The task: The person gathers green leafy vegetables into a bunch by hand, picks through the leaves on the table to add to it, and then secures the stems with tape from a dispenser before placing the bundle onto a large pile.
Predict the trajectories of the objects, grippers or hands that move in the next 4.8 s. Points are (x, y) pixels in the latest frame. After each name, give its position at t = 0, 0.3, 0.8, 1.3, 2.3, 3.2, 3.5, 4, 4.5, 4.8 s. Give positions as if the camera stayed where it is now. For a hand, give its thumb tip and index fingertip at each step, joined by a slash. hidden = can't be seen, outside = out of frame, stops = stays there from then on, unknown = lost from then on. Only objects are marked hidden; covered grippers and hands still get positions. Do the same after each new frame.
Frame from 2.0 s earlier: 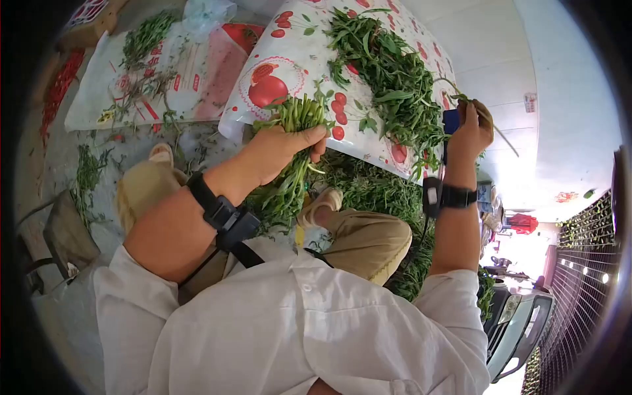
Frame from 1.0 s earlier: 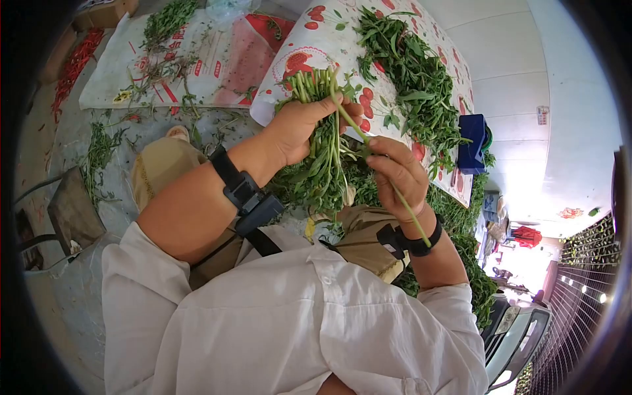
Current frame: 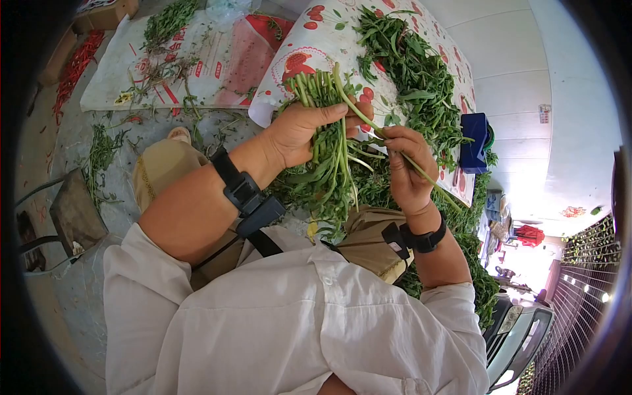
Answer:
bunch of leafy greens: (326, 140) (326, 140) (326, 140) (325, 147) (327, 151) (326, 150) (326, 153) stops
long green stalk: (393, 146) (392, 150) (364, 150) (358, 161) hidden hidden hidden hidden hidden hidden
left hand: (343, 103)/(360, 103) (340, 99)/(357, 100) (342, 98)/(358, 106) (358, 122)/(367, 121) (365, 149)/(364, 150) (365, 148)/(364, 150) (367, 151)/(361, 159) (366, 148)/(360, 160) (365, 151)/(363, 160) (364, 145)/(355, 160)
right hand: (393, 147)/(389, 143) (388, 150)/(384, 145) (391, 149)/(385, 138) (382, 123)/(374, 111) (372, 122)/(356, 118) (369, 127)/(352, 120) (367, 129)/(353, 120) (363, 130)/(354, 108) (363, 132)/(356, 114) (364, 130)/(364, 101)

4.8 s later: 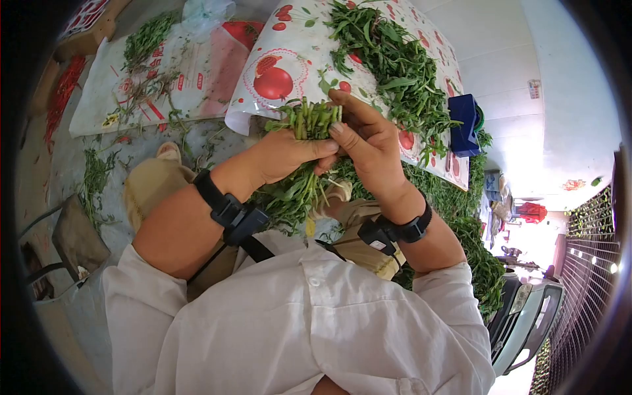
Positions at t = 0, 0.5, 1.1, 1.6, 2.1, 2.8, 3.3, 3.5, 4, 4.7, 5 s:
leafy green stem: hidden hidden hidden hidden hidden (439, 139) (433, 132) (434, 134) (442, 144) (343, 160) (337, 160)
left hand: (337, 143)/(331, 158) (333, 122)/(328, 141) (334, 128)/(338, 137) (336, 132)/(338, 141) (335, 131)/(337, 140) (337, 132)/(336, 140) (337, 129)/(336, 139) (337, 130)/(337, 140) (337, 127)/(332, 144) (334, 120)/(342, 119) (335, 123)/(340, 115)
right hand: (335, 127)/(333, 97) (422, 124)/(417, 118) (423, 130)/(425, 121) (413, 129)/(414, 125) (410, 129)/(410, 125) (448, 130)/(449, 127) (436, 124)/(444, 109) (438, 124)/(446, 115) (466, 124)/(467, 125) (358, 128)/(357, 114) (346, 122)/(345, 116)

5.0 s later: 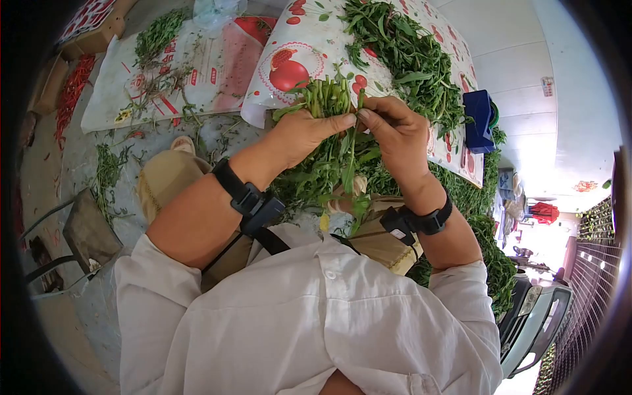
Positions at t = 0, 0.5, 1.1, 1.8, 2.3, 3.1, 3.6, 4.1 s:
leafy green stem: (354, 153) (348, 160) (342, 154) (325, 134) hidden hidden hidden hidden
left hand: (352, 116)/(357, 108) (354, 123)/(355, 116) (341, 106)/(347, 110) (327, 95)/(337, 104) (344, 114)/(353, 114) (354, 126)/(355, 133) (347, 112)/(347, 121) (352, 112)/(346, 134)
right hand: (363, 115)/(362, 109) (357, 112)/(356, 108) (351, 125)/(354, 112) (329, 139)/(329, 119) (351, 111)/(351, 99) (347, 108)/(347, 111) (445, 99)/(445, 101) (443, 105)/(450, 102)

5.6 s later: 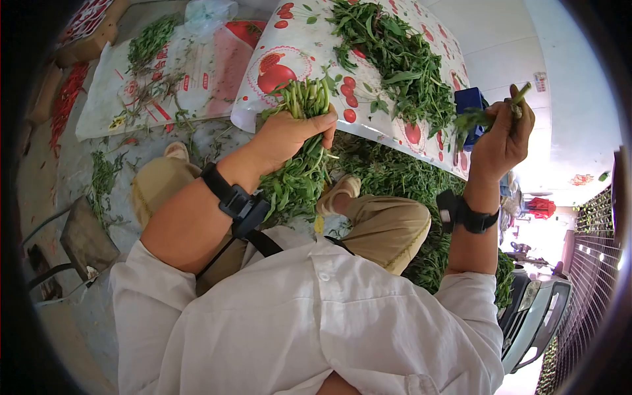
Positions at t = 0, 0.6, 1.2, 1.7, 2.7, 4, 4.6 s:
bunch of leafy greens: (300, 146) (300, 144) (301, 146) (303, 146) (303, 145) (314, 153) (313, 147)
leafy green stem: (489, 115) (340, 135) (338, 142) (342, 139) hidden hidden hidden
left hand: (337, 116)/(333, 127) (329, 112)/(339, 111) (326, 113)/(334, 105) (330, 115)/(339, 113) (332, 117)/(338, 107) (344, 133)/(349, 135) (346, 130)/(347, 132)
right hand: (506, 106)/(514, 90) (336, 124)/(337, 100) (335, 129)/(332, 105) (346, 112)/(354, 107) (337, 113)/(335, 104) (350, 125)/(342, 108) (438, 87)/(438, 73)

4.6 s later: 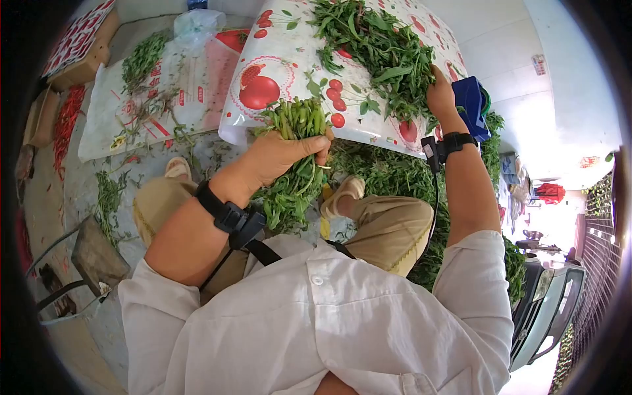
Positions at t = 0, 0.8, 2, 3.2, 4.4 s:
leafy green stem: hidden (478, 47) (322, 153) (317, 146) hidden
left hand: (327, 140)/(330, 140) (324, 138)/(329, 140) (316, 132)/(324, 122) (318, 148)/(323, 140) (325, 142)/(326, 143)
right hand: (431, 80)/(430, 66) (496, 80)/(500, 69) (325, 130)/(323, 114) (316, 138)/(318, 126) (439, 81)/(442, 76)

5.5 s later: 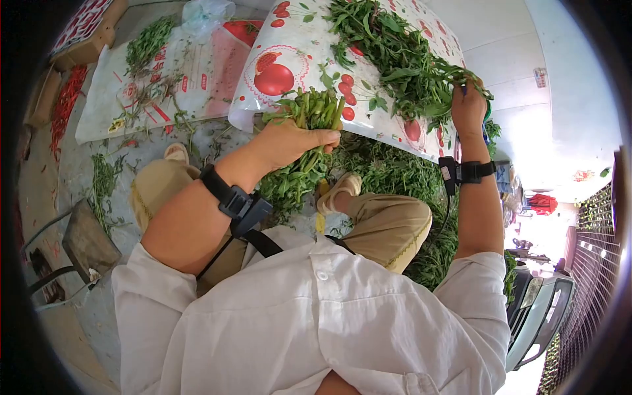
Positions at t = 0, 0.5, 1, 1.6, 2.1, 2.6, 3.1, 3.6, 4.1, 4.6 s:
bunch of leafy greens: (304, 148) (300, 142) (299, 139) (306, 155) (314, 159) (301, 166) (308, 171) (294, 169) (309, 157) (310, 159)
leafy green stem: (454, 77) (425, 100) (374, 151) (367, 171) (382, 180) (441, 160) (379, 178) (379, 183) (349, 163) (341, 157)
left hand: (337, 135)/(335, 135) (335, 123)/(333, 122) (333, 124)/(345, 102) (339, 163)/(339, 148) (343, 176)/(350, 157) (329, 183)/(334, 163) (337, 194)/(341, 167) (327, 181)/(340, 161) (342, 152)/(347, 141) (343, 152)/(345, 135)
right hand: (460, 82)/(463, 72) (437, 90)/(439, 77) (375, 138)/(368, 128) (370, 160)/(361, 152) (380, 170)/(372, 163) (443, 123)/(435, 115) (395, 139)/(387, 132) (384, 146)/(381, 139) (354, 143)/(354, 137) (345, 138)/(348, 132)

